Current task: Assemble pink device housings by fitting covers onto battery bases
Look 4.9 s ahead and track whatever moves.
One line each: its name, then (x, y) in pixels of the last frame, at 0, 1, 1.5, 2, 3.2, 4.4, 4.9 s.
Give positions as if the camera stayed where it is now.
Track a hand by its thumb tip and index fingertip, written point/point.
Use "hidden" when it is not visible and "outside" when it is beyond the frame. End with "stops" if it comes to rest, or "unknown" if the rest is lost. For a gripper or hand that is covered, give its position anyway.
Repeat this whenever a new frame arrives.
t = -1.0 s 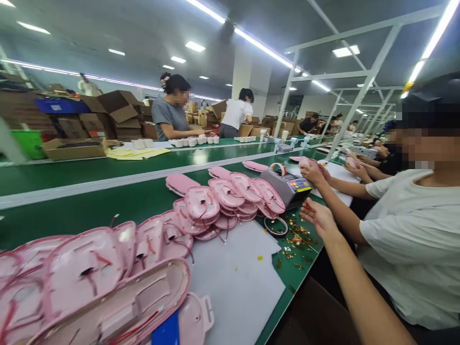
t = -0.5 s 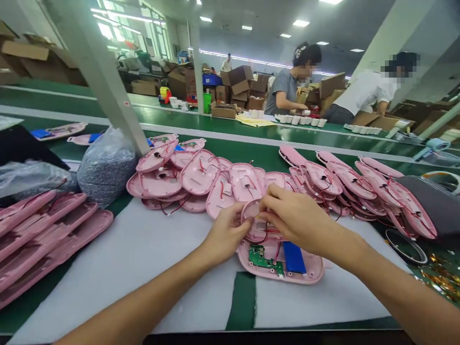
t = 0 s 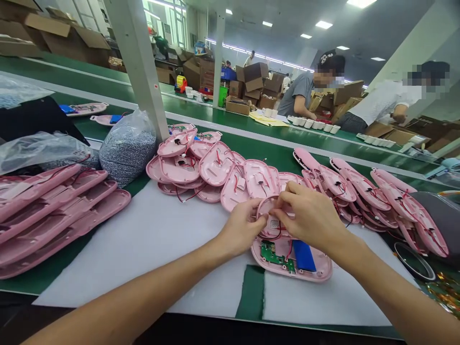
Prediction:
pink cover with wires: (272, 216) hidden hidden (277, 200) (280, 203) (275, 160) (278, 156)
pink base with blue battery: (291, 257) (291, 257) (291, 257) (291, 257) (291, 257) (273, 160) hidden
pink base with blue battery: hidden hidden hidden (215, 138) (215, 138) (215, 138) (217, 126)
small amber tape strip: hidden hidden outside (265, 203) (267, 209) hidden hidden
right hand: (275, 209)/(280, 209) outside outside (276, 224)/(271, 229) (267, 219)/(286, 229) (261, 158)/(272, 152) (234, 107)/(237, 109)

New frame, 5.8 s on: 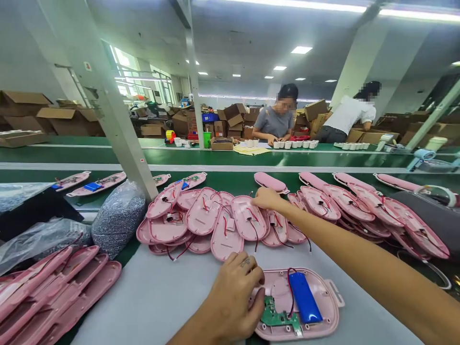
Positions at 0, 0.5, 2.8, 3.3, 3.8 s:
pink base with blue battery: (295, 305) (299, 304) hidden hidden (290, 297)
pink cover with wires: (249, 218) (269, 201) hidden hidden (285, 241)
left hand: (262, 296)/(264, 291) (276, 278)/(280, 284) unknown
right hand: (253, 199)/(260, 201) (275, 189)/(277, 193) outside outside (337, 241)/(342, 249)

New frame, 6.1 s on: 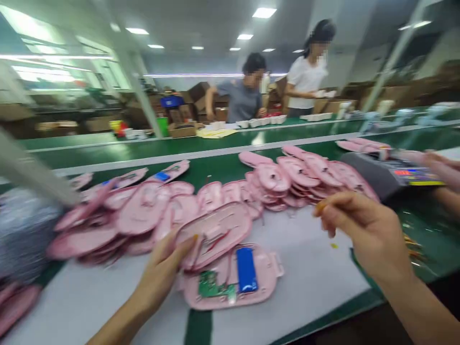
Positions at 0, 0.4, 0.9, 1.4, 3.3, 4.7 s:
pink cover with wires: (213, 235) (223, 225) (228, 222) (228, 224) (245, 167) (245, 167)
pink base with blue battery: (169, 172) (169, 172) (169, 172) (169, 172) (226, 213) (251, 286)
pink cover with wires: (176, 216) (176, 216) (176, 216) (176, 216) (176, 216) (265, 235)
small amber tape strip: (321, 206) (178, 254) (178, 257) (184, 256) hidden hidden
left hand: (196, 234)/(193, 226) (174, 251)/(183, 239) (170, 259)/(181, 246) (182, 271)/(186, 247) (137, 263)/(144, 246) (210, 258)/(217, 255)
right hand: (313, 211)/(311, 210) (187, 266)/(187, 272) (182, 274)/(186, 283) (195, 261)/(211, 259) (198, 186)/(210, 195) (261, 223)/(253, 220)

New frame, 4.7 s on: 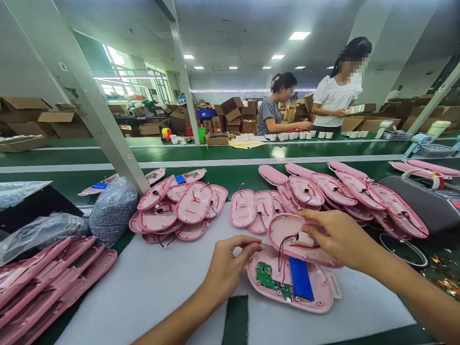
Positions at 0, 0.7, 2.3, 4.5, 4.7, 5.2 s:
pink cover with wires: (302, 240) (269, 231) (270, 230) hidden (262, 224) (263, 221)
small amber tape strip: hidden hidden hidden (359, 209) (248, 228) (248, 230)
left hand: (259, 244)/(264, 244) (263, 237)/(249, 226) (263, 229)/(258, 229) unknown
right hand: (304, 225)/(295, 221) (263, 229)/(271, 229) (416, 211)/(414, 214) (366, 211)/(360, 211) (259, 236)/(252, 241) (253, 244)/(255, 251)

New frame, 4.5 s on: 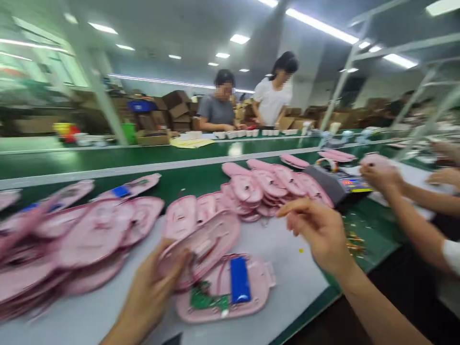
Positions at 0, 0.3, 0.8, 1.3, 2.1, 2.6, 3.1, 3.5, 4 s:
pink cover with wires: hidden (193, 252) (194, 248) (197, 250) (193, 181) (209, 183) stops
pink base with blue battery: (132, 188) (132, 188) (132, 188) (132, 188) (132, 188) (140, 203) (198, 306) (209, 313) (209, 318)
pink cover with wires: (180, 217) (180, 217) (180, 217) (180, 217) (180, 217) (180, 217) (180, 217) (180, 217) (173, 228)
small amber tape strip: (279, 213) (167, 267) (167, 272) (166, 274) hidden hidden hidden hidden hidden
right hand: (283, 214)/(280, 214) (182, 275)/(175, 284) (175, 288)/(179, 298) (190, 276)/(210, 264) (183, 195)/(197, 179) (141, 190)/(151, 190) (166, 264)/(160, 268) (186, 204)/(196, 204) (179, 201)/(185, 200)

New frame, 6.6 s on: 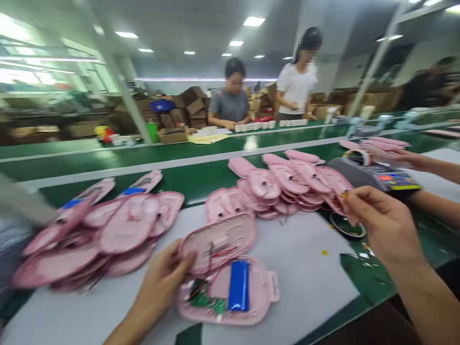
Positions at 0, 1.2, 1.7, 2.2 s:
pink cover with wires: (218, 243) (191, 268) hidden hidden
left hand: (200, 254)/(191, 261) (183, 267)/(188, 260) unknown
right hand: (336, 195)/(337, 197) (199, 239)/(197, 238) (390, 176)/(379, 185) (283, 222)/(281, 222)

